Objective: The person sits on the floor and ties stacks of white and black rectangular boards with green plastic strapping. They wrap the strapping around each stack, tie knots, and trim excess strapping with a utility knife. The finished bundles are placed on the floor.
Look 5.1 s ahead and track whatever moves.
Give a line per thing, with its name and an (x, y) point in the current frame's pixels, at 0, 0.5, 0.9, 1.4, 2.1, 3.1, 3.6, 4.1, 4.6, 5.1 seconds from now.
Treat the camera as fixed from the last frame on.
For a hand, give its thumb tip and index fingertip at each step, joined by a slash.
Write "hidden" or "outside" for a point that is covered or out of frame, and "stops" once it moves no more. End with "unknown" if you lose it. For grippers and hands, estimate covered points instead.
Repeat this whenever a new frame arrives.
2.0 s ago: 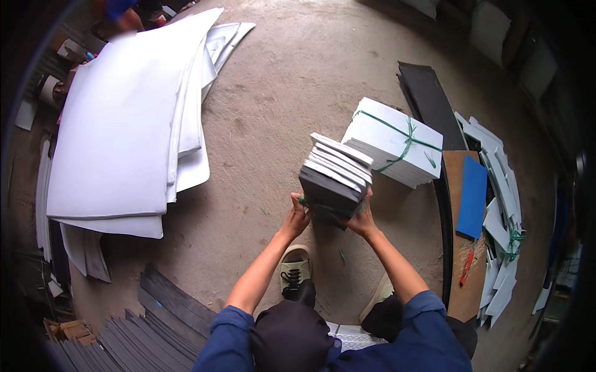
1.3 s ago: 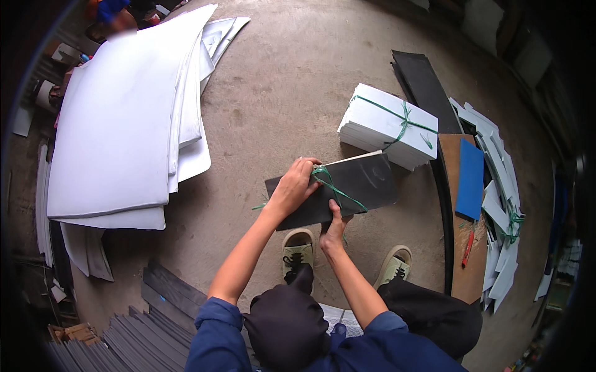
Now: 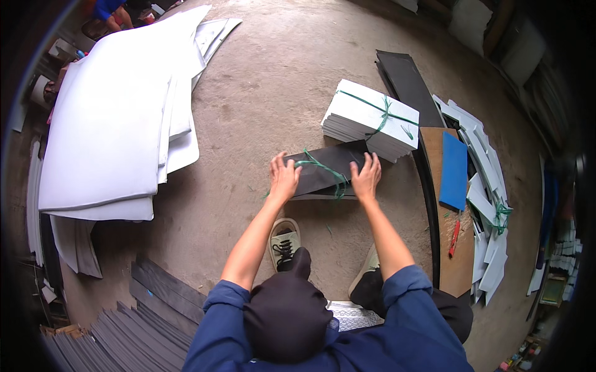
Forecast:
black-topped stack of boards: (326, 170) (325, 177) (327, 184) (326, 176) (322, 171) (326, 179) stops
green strap of the black stack: (321, 167) (303, 168) (302, 175) (303, 169) (301, 168) (302, 169) (307, 170) (323, 173) (325, 170) (347, 163)
left hand: (300, 169)/(292, 162) (295, 173)/(281, 162) (294, 180)/(280, 164) (294, 182)/(279, 165) (291, 181)/(277, 166) (295, 187)/(280, 169) (310, 184)/(293, 166) (325, 188)/(319, 163) (300, 156)/(291, 152) (331, 156)/(328, 156)
right hand: (352, 165)/(368, 154) (363, 181)/(375, 173) (364, 196)/(376, 189) (366, 182)/(378, 171) (362, 166)/(371, 153) (363, 187)/(377, 175) (314, 178)/(315, 183) (325, 176)/(323, 183) (355, 189)/(358, 189) (358, 187)/(357, 189)

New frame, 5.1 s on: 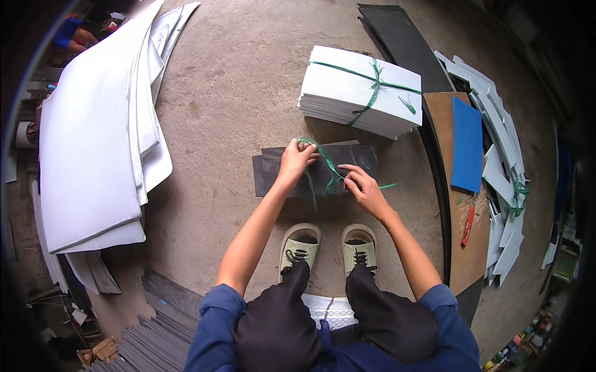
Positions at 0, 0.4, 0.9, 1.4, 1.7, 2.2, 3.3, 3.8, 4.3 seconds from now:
green strap of the black stack: (327, 161) (331, 159) (308, 167) (307, 169) (306, 170) (311, 167) (364, 178) stops
left hand: (313, 145)/(310, 144) (312, 156)/(301, 145) (283, 173)/(260, 168) (260, 164)/(254, 171) (257, 167)/(251, 174) (253, 179)/(249, 186) (411, 198)/(411, 188) (467, 189)/(468, 185) (459, 182)/(460, 181)
right hand: (348, 181)/(349, 183) (361, 175)/(362, 176) (355, 168)/(354, 172) (369, 164)/(372, 167) (368, 164)/(372, 166) (378, 167)/(379, 168) (459, 245)/(455, 241) (495, 203)/(491, 205) (511, 218)/(510, 215)

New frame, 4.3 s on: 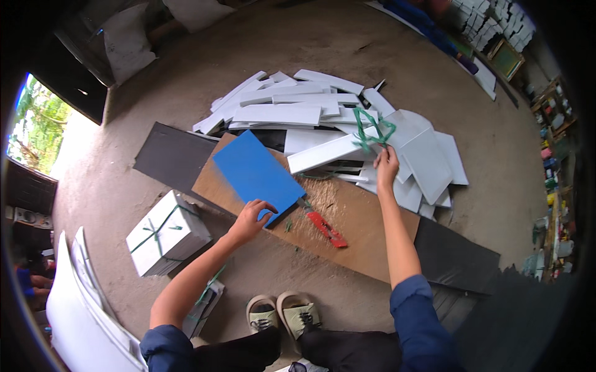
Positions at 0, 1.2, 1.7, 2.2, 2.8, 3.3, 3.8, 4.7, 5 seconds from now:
bunch of green strapping: (372, 131) (157, 296) (197, 290) (200, 251) (195, 245) (162, 310) (169, 276) (192, 278) (217, 256)
red utility knife: (325, 228) (325, 228) (325, 228) (325, 228) (306, 235) (205, 337) (281, 292) (319, 250) (299, 273)
left hand: (271, 216)/(273, 212) (174, 300)/(176, 288) (192, 295)/(195, 288) (200, 232)/(209, 228) (197, 231)/(199, 217) (152, 277)/(145, 251) (182, 279)/(177, 248) (173, 233)/(198, 243) (204, 217)/(228, 216)
right hand: (381, 149)/(379, 146) (171, 263)/(161, 264) (202, 239)/(197, 233) (305, 174)/(306, 173) (288, 214)/(291, 214) (169, 292)/(178, 301) (211, 272)/(194, 255) (266, 229)/(278, 228) (249, 261)/(256, 256)

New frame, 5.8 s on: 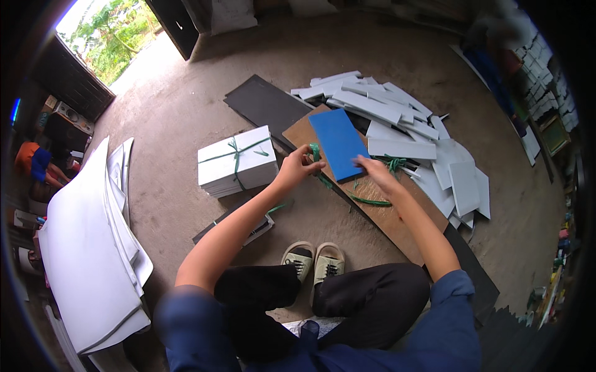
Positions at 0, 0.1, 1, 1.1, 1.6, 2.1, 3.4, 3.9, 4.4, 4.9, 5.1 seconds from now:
green strap of the black stack: (275, 208) (275, 208) (275, 208) (275, 208) (275, 208) (275, 208) (275, 208) (275, 208) (275, 208) (222, 230) (229, 228)
bunch of green strapping: (389, 175) (389, 175) (389, 175) (389, 175) (389, 175) (389, 175) (400, 167) (390, 168) stops
short green strapping strand: (316, 156) (317, 158) (319, 173) (321, 174) (330, 173) (334, 168) (292, 138) (312, 154) (338, 160) (318, 215) (311, 213)
left hand: (323, 164)/(316, 158) (323, 176)/(318, 161) (316, 175)/(310, 174) (318, 177)/(311, 175) (326, 174)/(327, 170) (334, 181)/(333, 176) (283, 148)/(289, 155) (297, 167)/(300, 169) (246, 176)/(247, 171) (289, 207)/(282, 207) (293, 198)/(289, 204)
right hand: (359, 158)/(352, 162) (335, 146)/(325, 155) (328, 182)/(329, 179) (329, 183)/(329, 179) (339, 175)/(336, 174) (343, 168)/(340, 171) (408, 157)/(415, 164) (333, 124)/(323, 131) (331, 116)/(331, 132) (313, 195)/(313, 202) (309, 197)/(306, 202)

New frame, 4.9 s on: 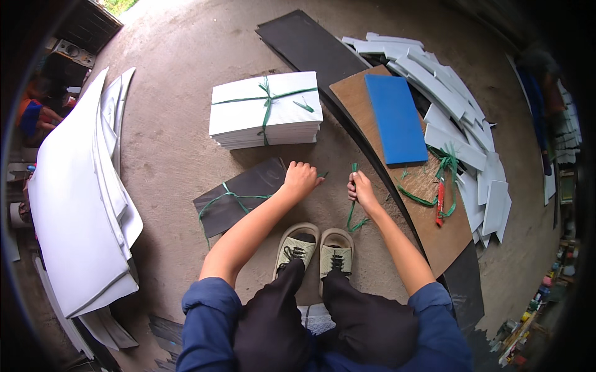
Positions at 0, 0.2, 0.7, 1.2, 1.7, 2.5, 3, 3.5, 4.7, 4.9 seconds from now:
green strap of the black stack: (233, 195) (242, 195) (245, 186) stops
short green strapping strand: (354, 197) (344, 192) (340, 163) (342, 163) (341, 161) (335, 164) (335, 154) (327, 161) stops
left hand: (320, 178)/(311, 175) (326, 168)/(319, 173) (330, 166)/(327, 170) (335, 162)/(330, 158) (337, 162)/(336, 160) (330, 159)/(326, 166) (326, 156)/(327, 155) (326, 160)/(325, 156) (325, 168)/(327, 159) (325, 172)/(329, 161)
right hand: (354, 172)/(351, 180) (346, 171)/(341, 177) (344, 160)/(334, 156) (343, 159)/(334, 157) (342, 160)/(335, 157) (346, 166)/(346, 164) (330, 169)/(330, 171) (333, 164)/(331, 149) (331, 168)/(332, 172) (333, 166)/(335, 173)

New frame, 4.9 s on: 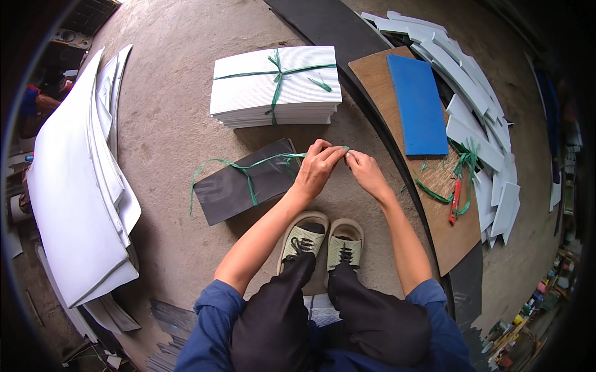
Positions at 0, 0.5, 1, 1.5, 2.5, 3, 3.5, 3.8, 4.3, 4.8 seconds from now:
short green strapping strand: (344, 149) (338, 147) (334, 146) (334, 147) (337, 154) (336, 155) (338, 150) (336, 150) (336, 163) (339, 170)
left hand: (338, 160)/(345, 148) (337, 151)/(340, 152) (333, 152)/(332, 152) (330, 151)/(328, 148) (332, 157)/(329, 155) (334, 159)/(334, 152) (334, 154)/(336, 154) (325, 152)/(327, 153) (329, 145)/(319, 155) (331, 146)/(323, 151)
right hand: (348, 153)/(349, 161) (347, 149)/(342, 141) (337, 155)/(337, 146) (336, 154)/(334, 146) (341, 158)/(342, 152) (345, 154)/(343, 152) (344, 153)/(344, 152) (349, 150)/(349, 148) (332, 160)/(335, 160) (339, 170)/(343, 178)

